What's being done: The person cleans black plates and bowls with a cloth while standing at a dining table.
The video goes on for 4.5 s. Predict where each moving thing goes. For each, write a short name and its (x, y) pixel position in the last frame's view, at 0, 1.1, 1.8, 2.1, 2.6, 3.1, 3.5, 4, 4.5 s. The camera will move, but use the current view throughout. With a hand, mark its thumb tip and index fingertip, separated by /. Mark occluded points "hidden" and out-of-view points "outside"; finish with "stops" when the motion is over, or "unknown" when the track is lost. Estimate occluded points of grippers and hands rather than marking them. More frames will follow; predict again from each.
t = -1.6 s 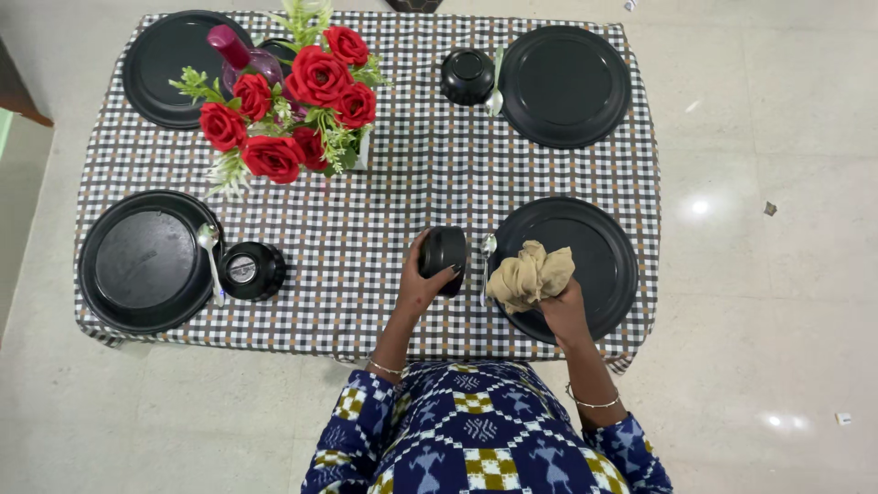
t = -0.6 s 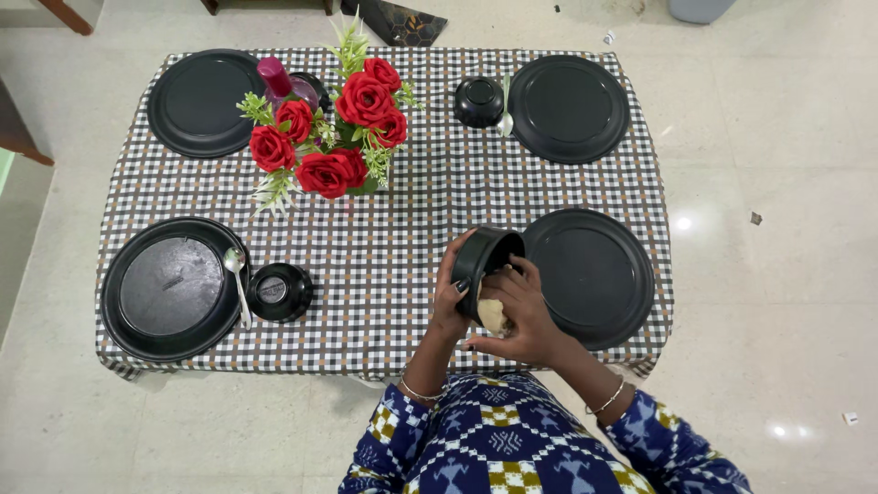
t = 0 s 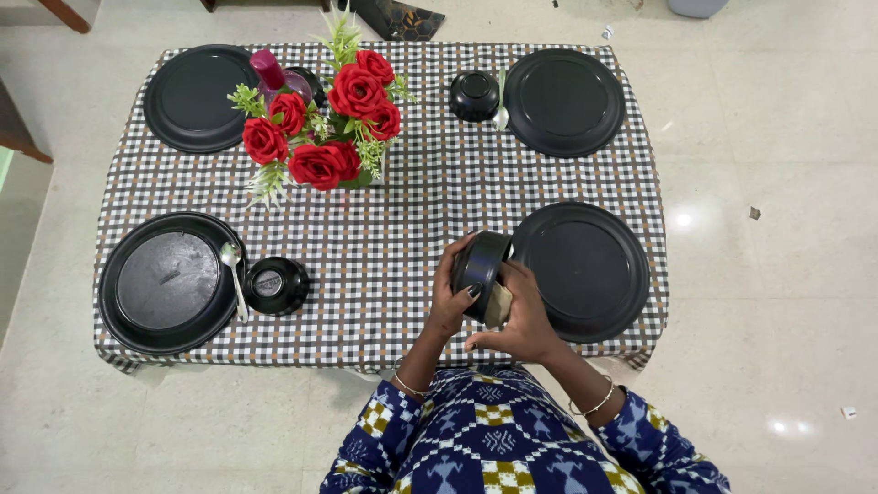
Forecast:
small black bowl: (481, 276) (496, 273) (501, 267) (513, 255) (505, 279) (510, 274) (505, 278) (495, 292) (508, 302)
beige cloth: (498, 303) (486, 329) (507, 324) (504, 303) (513, 332) (499, 322) (506, 301) (541, 276) (553, 262)
left hand: (476, 290)/(474, 237) (500, 296)/(468, 239) (503, 278)/(500, 243) (500, 265)/(491, 228) (492, 275)/(495, 255) (497, 271)/(502, 237) (485, 266)/(487, 240) (472, 260)/(481, 253) (485, 270)/(499, 268)
right hand: (463, 350)/(482, 266) (473, 322)/(475, 304) (484, 301)/(490, 295) (475, 298)/(488, 283) (491, 310)/(490, 307) (481, 311)/(481, 293) (513, 299)/(499, 280) (535, 277)/(542, 247) (555, 245)/(549, 217)

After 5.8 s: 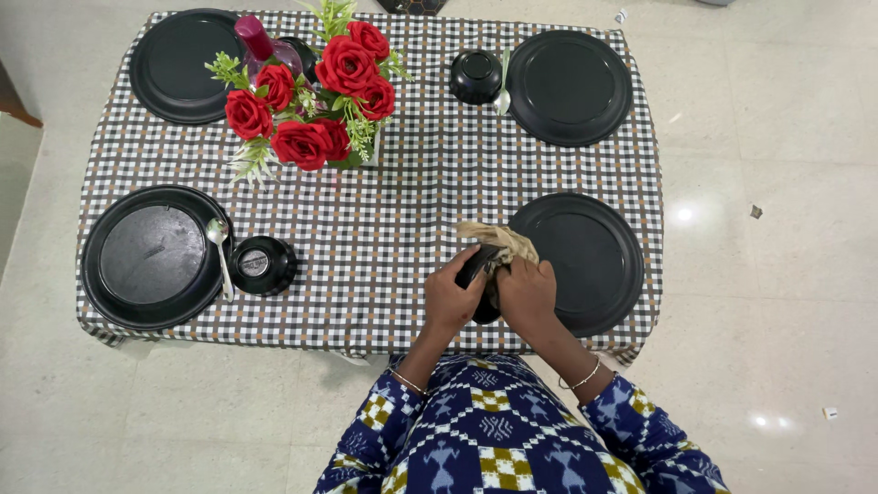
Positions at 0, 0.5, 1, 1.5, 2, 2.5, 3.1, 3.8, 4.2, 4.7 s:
small black bowl: (481, 283) (484, 279) (474, 280) (475, 281) (471, 273) (483, 264) (479, 278) (481, 270) (487, 266) (485, 275)
beige cloth: (503, 246) (523, 264) (543, 243) (484, 255) (507, 238) (523, 238) (497, 235) (480, 301) (539, 275) (506, 241)
left hand: (483, 268)/(474, 244) (482, 268)/(474, 249) (456, 275)/(455, 246) (478, 288)/(458, 245) (462, 289)/(439, 254) (467, 280)/(447, 241) (473, 277)/(474, 248) (453, 282)/(456, 250) (483, 273)/(481, 234) (462, 280)/(453, 267)
right hand: (504, 279)/(505, 280) (484, 276)/(488, 276) (556, 252)/(557, 244) (484, 267)/(494, 258) (498, 253)/(508, 232) (511, 249)/(513, 232) (498, 262)/(476, 249) (500, 259)/(504, 247) (493, 251)/(485, 236) (512, 268)/(527, 243)

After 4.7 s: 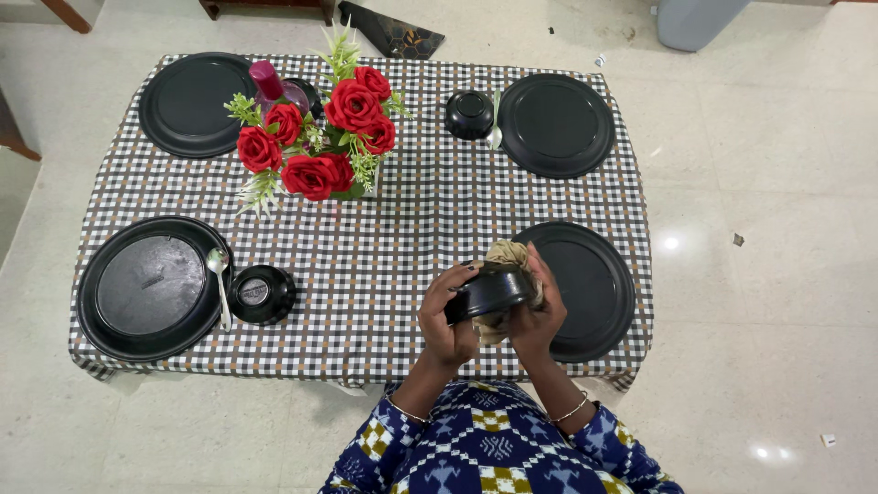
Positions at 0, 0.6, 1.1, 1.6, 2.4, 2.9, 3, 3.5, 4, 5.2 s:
small black bowl: (488, 294) (487, 292) (478, 284) (494, 298) (495, 303) (503, 292) (508, 292) (461, 276) (488, 289) (493, 298)
beige cloth: (508, 262) (526, 279) (480, 320) (519, 267) (508, 266) (531, 249) (545, 249) (513, 304) (511, 282) (507, 267)
left hand: (466, 298)/(459, 286) (479, 295)/(489, 262) (458, 295)/(430, 275) (478, 302)/(492, 280) (469, 305)/(480, 284) (485, 322)/(476, 289) (479, 328)/(480, 292) (416, 278)/(433, 273) (467, 278)/(477, 310) (473, 279)/(475, 312)
right hand: (514, 288)/(528, 264) (496, 278)/(489, 262) (496, 285)/(494, 271) (520, 292)/(518, 273) (511, 295)/(527, 277) (527, 280)/(543, 259) (525, 278)/(551, 260) (530, 299)/(517, 283) (487, 342)/(486, 300) (519, 287)/(495, 255)

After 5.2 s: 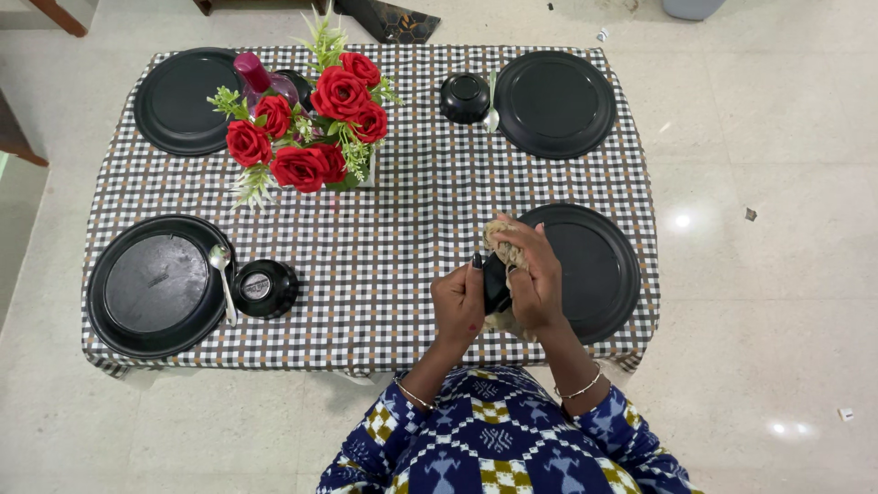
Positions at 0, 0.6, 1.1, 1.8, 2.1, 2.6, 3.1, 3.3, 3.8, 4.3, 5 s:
small black bowl: (495, 283) (505, 283) (500, 289) (495, 279) (505, 291) (497, 282) (500, 276) (500, 271) (498, 291) (498, 280) (494, 261)
beige cloth: (506, 251) (528, 267) (528, 290) (534, 291) (521, 270) (513, 253) (518, 308) (493, 330) (530, 288) (518, 258) (519, 262)
left hand: (473, 265)/(478, 298) (480, 264)/(477, 300) (466, 264)/(471, 295) (445, 258)/(466, 276) (488, 264)/(497, 290) (468, 263)/(471, 299) (456, 267)/(463, 300) (453, 267)/(461, 298) (480, 265)/(485, 286) (471, 264)/(472, 299) (456, 241)/(471, 260)
right hand: (519, 270)/(494, 239) (536, 272)/(517, 247) (551, 259)/(524, 246) (550, 257)/(528, 233) (524, 285)/(498, 260) (528, 260)/(511, 239) (551, 249)/(527, 237) (536, 262)/(516, 254) (512, 249)/(491, 252) (527, 253)/(521, 233) (521, 277)/(539, 244)

